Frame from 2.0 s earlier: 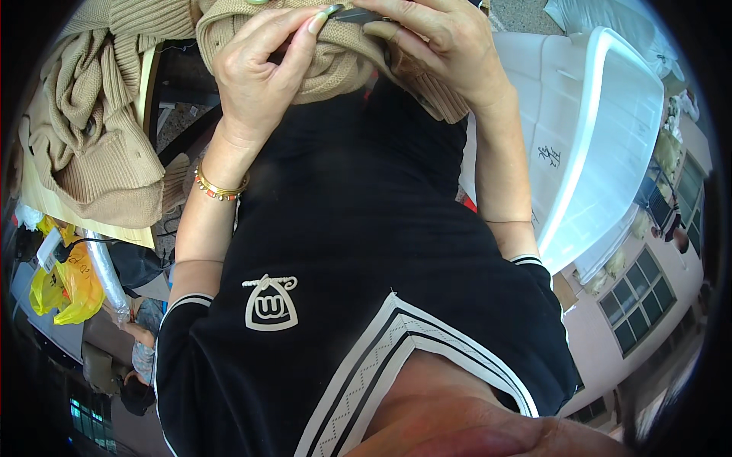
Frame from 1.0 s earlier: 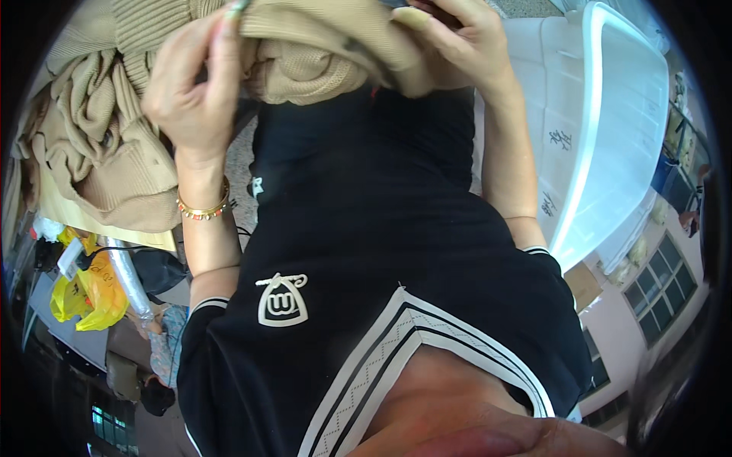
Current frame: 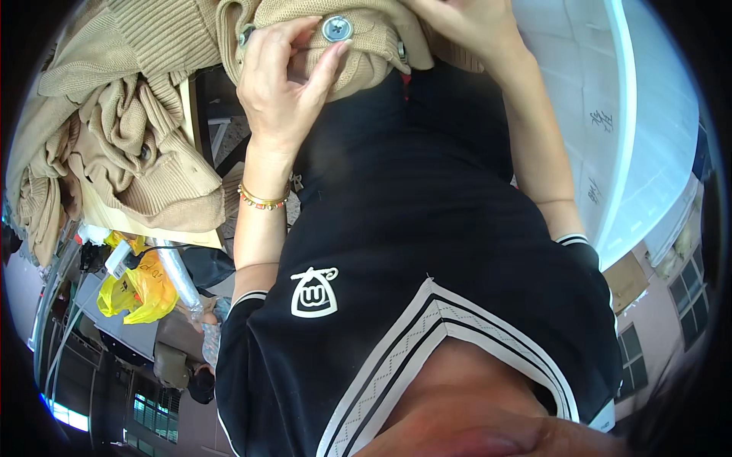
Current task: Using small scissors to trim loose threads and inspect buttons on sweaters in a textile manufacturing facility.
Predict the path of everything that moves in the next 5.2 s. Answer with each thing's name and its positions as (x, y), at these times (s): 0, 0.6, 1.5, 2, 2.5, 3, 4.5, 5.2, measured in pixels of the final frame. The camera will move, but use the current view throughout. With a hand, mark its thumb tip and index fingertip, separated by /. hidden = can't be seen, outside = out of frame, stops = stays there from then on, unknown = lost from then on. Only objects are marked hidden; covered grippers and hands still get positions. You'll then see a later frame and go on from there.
beige knit buttoned sweater: (355, 51) outside (346, 44) (334, 53) (343, 54) (336, 60) (346, 49) (340, 44)
small metal thread scissors: (390, 27) (389, 34) (391, 34) (348, 31) (385, 21) (370, 15) hidden hidden
left hand: (344, 46)/(320, 24) (337, 20)/(326, 20) (323, 19)/(321, 19) (318, 14)/(314, 13) (327, 36)/(319, 27) (313, 30)/(311, 23) (323, 37)/(312, 19) (312, 34)/(310, 28)
right hand: outside (388, 49)/(381, 22) (393, 51)/(381, 20) (367, 35)/(356, 12) (392, 32)/outside (383, 27)/outside outside outside

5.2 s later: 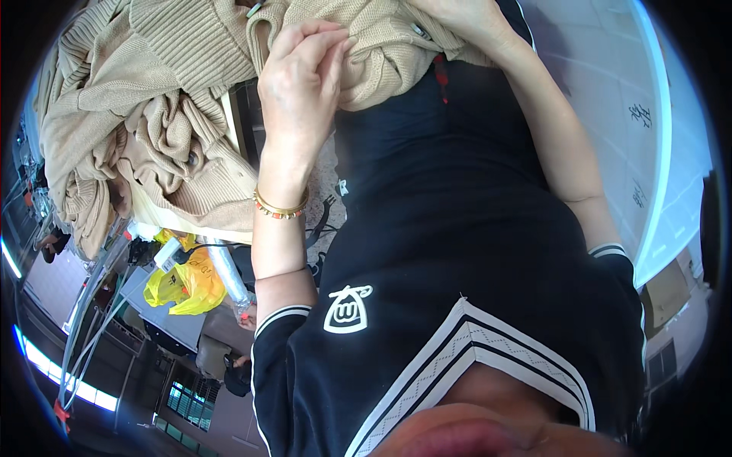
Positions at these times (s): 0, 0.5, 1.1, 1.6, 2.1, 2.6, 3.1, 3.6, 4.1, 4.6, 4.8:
beige knit buttoned sweater: (375, 51) (362, 57) (354, 74) (360, 84) (358, 85) (365, 70) (354, 56) (384, 62) (369, 72) (363, 73) (362, 75)
small metal thread scissors: hidden (434, 8) (375, 46) (382, 60) (371, 59) (420, 36) hidden hidden hidden (385, 43) (380, 45)
left hand: (345, 43)/(343, 37) (337, 35)/(328, 32) (328, 42)/(327, 34) (326, 52)/(327, 42) (325, 49)/(326, 41) (332, 46)/(322, 26) (240, 67)/(230, 41) (350, 65)/(346, 41) (346, 60)/(348, 43) (337, 56)/(338, 43) (337, 54)/(339, 41)
right hand: outside (399, 15)/outside (381, 54)/(362, 25) (386, 71)/(371, 41) (381, 62)/(369, 39) (415, 45)/(410, 7) (432, 7)/(439, 16) outside/(423, 5) (403, 47)/(390, 9) (390, 51)/(377, 28) (390, 52)/(377, 29)

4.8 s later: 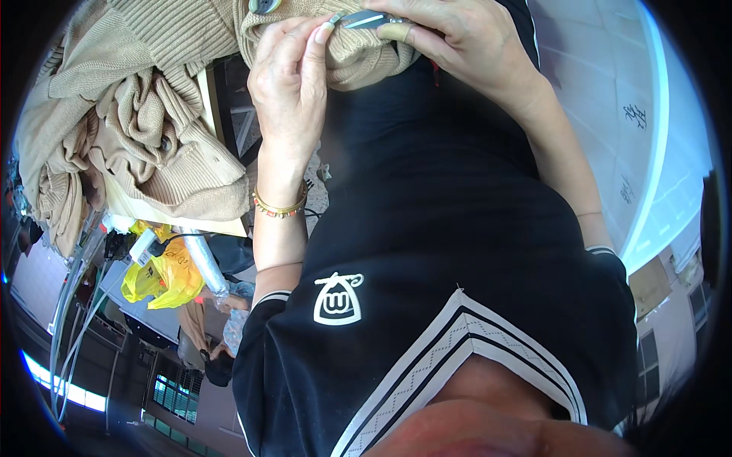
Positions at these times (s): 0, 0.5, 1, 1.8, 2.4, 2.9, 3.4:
beige knit buttoned sweater: (355, 51) (350, 54) (350, 54) (354, 55) (349, 49) (419, 8) outside
small metal thread scissors: (377, 19) (369, 21) (373, 20) (376, 21) (391, 14) outside hidden
left hand: (328, 29)/(331, 15) (325, 30)/(328, 17) (326, 31)/(332, 17) (331, 30)/(337, 17) (328, 8)/(326, 4) outside outside
right hand: (387, 28)/(375, 3) (383, 29)/(370, 7) (389, 31)/(378, 6) (389, 30)/(376, 7) (379, 34)/outside outside unknown

